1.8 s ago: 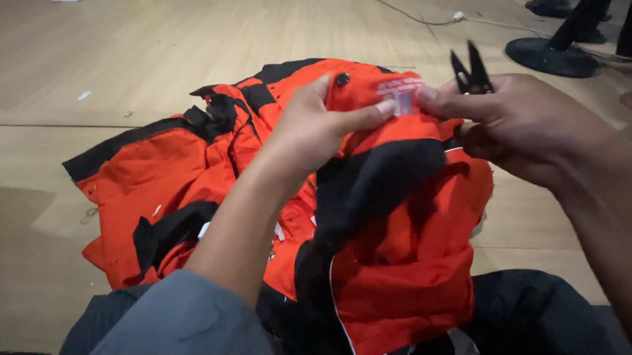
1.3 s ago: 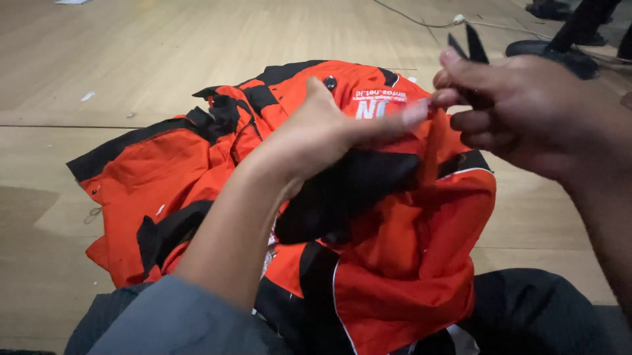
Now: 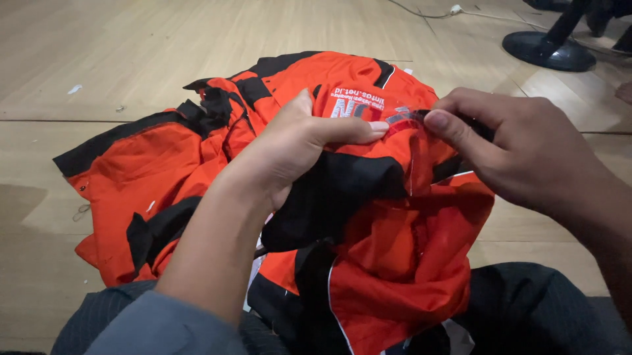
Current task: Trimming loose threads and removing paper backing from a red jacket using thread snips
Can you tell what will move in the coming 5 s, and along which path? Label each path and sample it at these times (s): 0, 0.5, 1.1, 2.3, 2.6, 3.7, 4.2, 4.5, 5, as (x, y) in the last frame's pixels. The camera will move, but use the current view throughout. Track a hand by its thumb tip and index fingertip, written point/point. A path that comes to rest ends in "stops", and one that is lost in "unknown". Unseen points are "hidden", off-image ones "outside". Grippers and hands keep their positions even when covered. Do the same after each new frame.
black thread snips: (456, 119) (454, 119) (465, 99) (452, 122) (456, 121) (449, 135) (443, 138) (443, 141) (437, 145)
left hand: (374, 128)/(347, 118) (387, 130)/(350, 113) (389, 137)/(356, 113) (388, 122)/(336, 81) (375, 122)/(327, 83) (351, 114)/(338, 84) (359, 114)/(330, 80) (363, 116)/(329, 79) (367, 116)/(324, 78)
right hand: (440, 123)/(436, 132) (437, 120)/(431, 136) (417, 125)/(431, 106) (432, 127)/(428, 122) (441, 128)/(432, 122) (429, 140)/(430, 135) (433, 130)/(438, 138) (433, 134)/(432, 146) (422, 139)/(426, 158)

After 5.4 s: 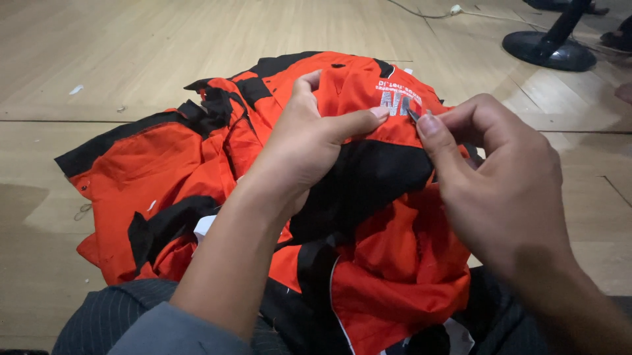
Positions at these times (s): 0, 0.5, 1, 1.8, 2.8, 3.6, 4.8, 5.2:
black thread snips: (440, 137) (464, 99) (451, 76) (470, 103) (463, 125) (455, 121) stops
left hand: (376, 115)/(325, 78) (363, 111)/(344, 68) (409, 101)/(379, 114) (347, 78)/(329, 122) (378, 96)/(387, 109) (393, 107)/(389, 121) (376, 100)/(378, 138) (378, 99)/(383, 137)
right hand: (427, 126)/(433, 142) (414, 124)/(428, 85) (430, 75)/(433, 106) (418, 110)/(433, 108) (432, 112)/(424, 135) (424, 115)/(427, 134) (428, 117)/(438, 134) (432, 113)/(439, 134)

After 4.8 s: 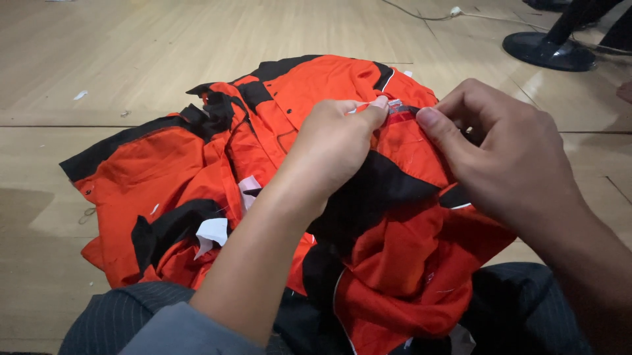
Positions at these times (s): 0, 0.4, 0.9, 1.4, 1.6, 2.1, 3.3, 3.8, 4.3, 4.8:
black thread snips: (458, 128) (457, 124) (456, 111) (480, 84) (458, 106) (461, 116) (483, 55) (480, 43) (512, 88) (494, 122)
left hand: (376, 102)/(379, 140) (379, 101)/(383, 139) (370, 94)/(372, 133) (363, 92)/(356, 138) (369, 96)/(355, 142) (375, 99)/(381, 129) (375, 85)/(380, 121) (371, 105)/(381, 88) (349, 94)/(363, 119) (339, 89)/(356, 107)
right hand: (428, 119)/(438, 136) (432, 115)/(439, 136) (430, 108)/(440, 113) (428, 112)/(437, 116) (422, 128)/(425, 114) (431, 136)/(440, 112) (445, 65)/(462, 101) (450, 44)/(454, 71) (482, 94)/(474, 112) (455, 148)/(462, 136)

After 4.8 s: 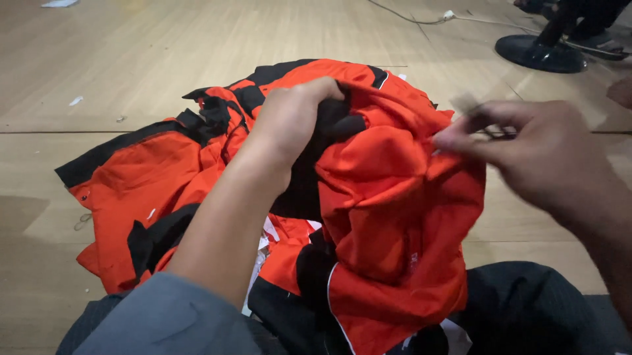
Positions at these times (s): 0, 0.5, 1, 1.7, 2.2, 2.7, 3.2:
black thread snips: (484, 120) (560, 78) (594, 72) (515, 47) (503, 69) (492, 87) (484, 103)
left hand: (332, 90)/(349, 108) (323, 93)/(341, 107) (307, 97)/(320, 109) (341, 88)/(356, 108) (391, 83)/(393, 84) (300, 127)/(297, 125) (358, 108)/(355, 91)
right hand: (446, 146)/(453, 135) (499, 91)/(506, 99) (559, 58)/(541, 82) (474, 52)/(453, 79) (405, 159)/(405, 154) (425, 112)/(415, 106) (460, 119)/(474, 142)

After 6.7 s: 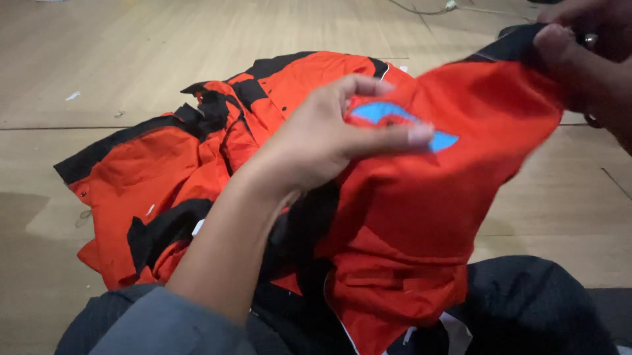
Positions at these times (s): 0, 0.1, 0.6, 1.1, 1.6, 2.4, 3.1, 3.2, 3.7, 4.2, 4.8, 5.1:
red and black jacket: (346, 189) (346, 191) (329, 191) (327, 192) (327, 193) (328, 194) (325, 195) (326, 195) (324, 189) (318, 186) stops
black thread snips: (590, 59) (587, 61) (569, 69) (542, 81) (514, 100) (477, 126) (477, 130) (482, 123) (464, 146) (457, 168) (445, 179) (448, 177)
left hand: (414, 143)/(391, 100) (419, 165)/(401, 112) (418, 152)/(397, 96) (419, 151)/(415, 103) (392, 99)/(403, 111) (397, 103)/(401, 108) (412, 145)/(407, 113) (409, 149)/(410, 114) (385, 150)/(408, 122) (395, 169)/(407, 138) (386, 169)/(396, 138) (392, 172)/(400, 140)
right hand: (558, 34)/(550, 26) (565, 39)/(566, 38) (468, 84)/(475, 70) (460, 71)/(457, 83) (470, 126)/(462, 102) (456, 129)/(456, 132) (448, 131)/(447, 124) (451, 128)/(449, 120) (433, 161)/(436, 146) (432, 170)/(435, 164) (434, 182)/(432, 179) (431, 181)/(430, 182)

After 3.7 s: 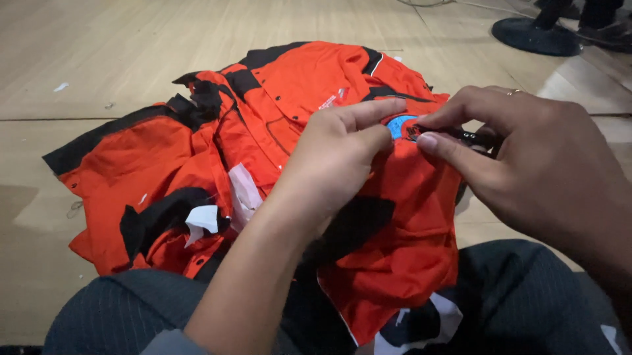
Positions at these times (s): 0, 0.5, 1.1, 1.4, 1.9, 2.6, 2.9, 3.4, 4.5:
red and black jacket: (321, 179) (314, 176) (314, 178) (313, 178) (316, 176) (309, 176) (306, 177) (309, 176) (315, 179)
black thread snips: (462, 136) (454, 159) (442, 170) (445, 168) (498, 124) (451, 165) (446, 162) (447, 163) (490, 134)
left hand: (383, 140)/(407, 112) (392, 160)/(405, 128) (383, 159)/(394, 128) (390, 162)/(398, 130) (385, 157)/(403, 128) (396, 161)/(384, 120) (404, 168)/(389, 123) (406, 169)/(392, 124) (405, 145)/(400, 120)
right hand: (431, 151)/(434, 136) (430, 161)/(433, 155) (431, 173)/(430, 170) (429, 172)/(427, 173) (456, 126)/(458, 133) (432, 164)/(432, 163) (433, 163)/(434, 164) (437, 161)/(437, 165) (452, 128)/(461, 147)

